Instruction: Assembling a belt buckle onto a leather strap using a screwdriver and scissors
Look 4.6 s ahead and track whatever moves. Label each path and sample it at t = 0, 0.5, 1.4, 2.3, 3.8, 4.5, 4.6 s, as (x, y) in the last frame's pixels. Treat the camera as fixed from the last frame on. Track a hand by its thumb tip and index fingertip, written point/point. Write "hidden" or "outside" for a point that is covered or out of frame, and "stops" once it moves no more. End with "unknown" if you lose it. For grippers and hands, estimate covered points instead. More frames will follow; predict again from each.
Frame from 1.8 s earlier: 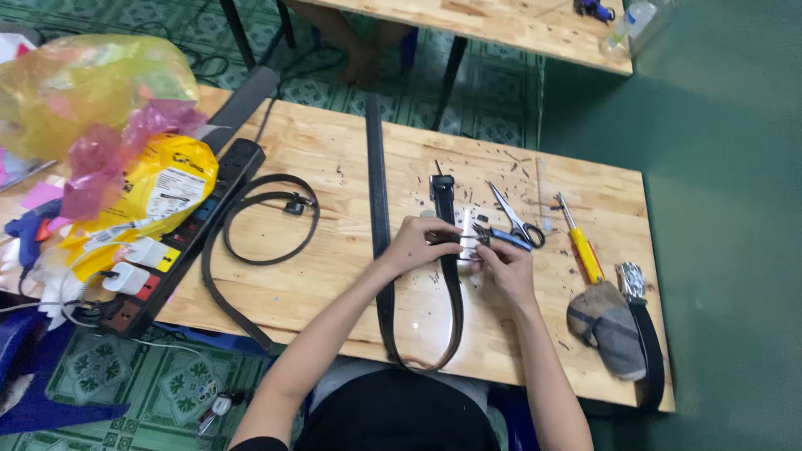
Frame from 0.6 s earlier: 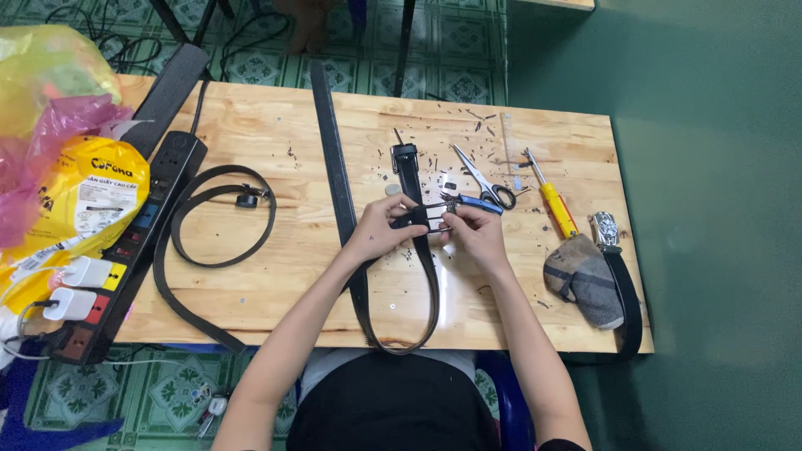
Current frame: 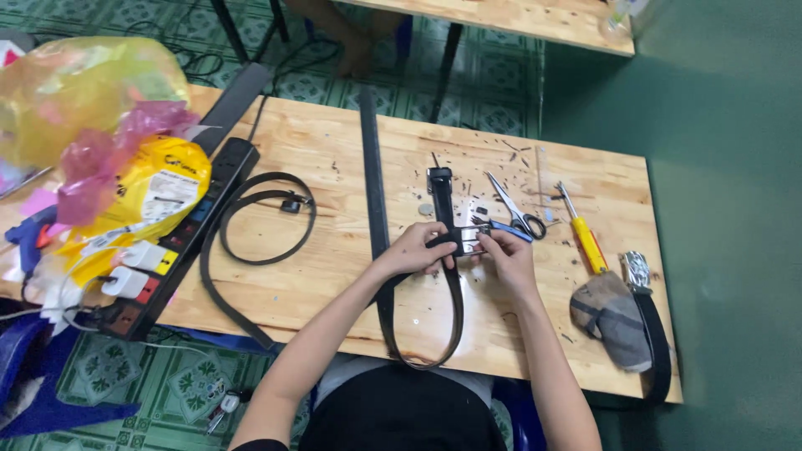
left hand: (454, 246)/(452, 247) (450, 244)/(452, 244) (451, 237)/(451, 231) (446, 232)/(454, 219) stops

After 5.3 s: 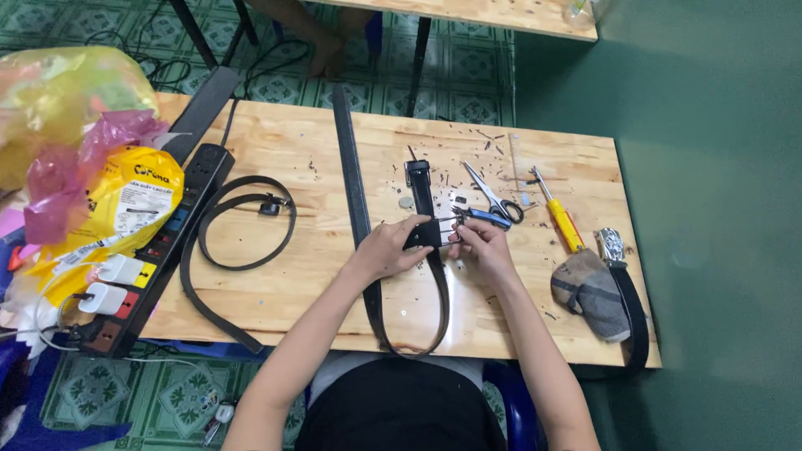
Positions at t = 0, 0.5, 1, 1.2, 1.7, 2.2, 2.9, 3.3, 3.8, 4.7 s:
left hand: (427, 248)/(428, 220) (431, 247)/(435, 217) (435, 250)/(433, 216) (434, 253)/(432, 218) (433, 251)/(432, 218) (436, 243)/(436, 206) (451, 250)/(443, 212) (444, 249)/(439, 215) (438, 247)/(435, 214) (437, 248)/(433, 218)

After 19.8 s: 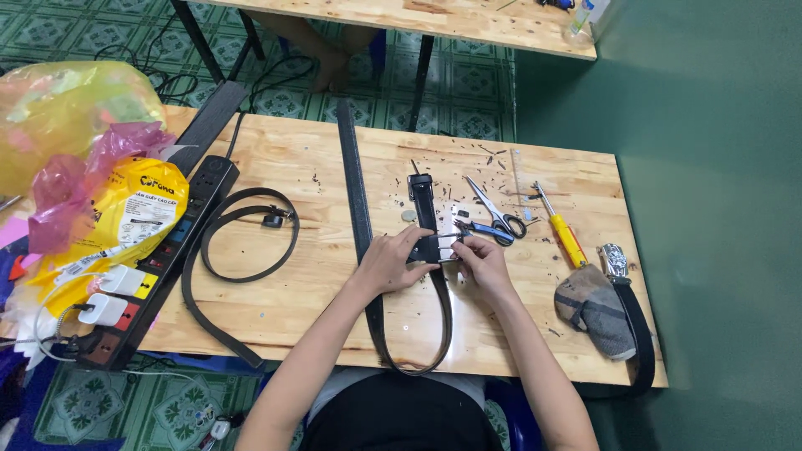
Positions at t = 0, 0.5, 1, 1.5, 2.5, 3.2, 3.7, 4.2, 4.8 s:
black perforated belt with metal buckle: (425, 249) (425, 250) (425, 250) (424, 248) (426, 248) (394, 258) (393, 252) (398, 260) (399, 267)
left hand: (435, 262)/(436, 233) (437, 263)/(437, 233) (438, 263)/(440, 231) (434, 260)/(435, 232) (438, 257)/(434, 231) (414, 237)/(407, 218) (417, 220)/(415, 207) (422, 226)/(418, 209) (422, 235)/(417, 215)
right hand: (455, 245)/(453, 249) (454, 247)/(453, 249) (452, 247)/(451, 249) (457, 244)/(456, 246) (457, 241)/(456, 244) (449, 178)/(449, 188) (445, 163)/(439, 173) (433, 223)/(445, 207) (426, 237)/(441, 227)

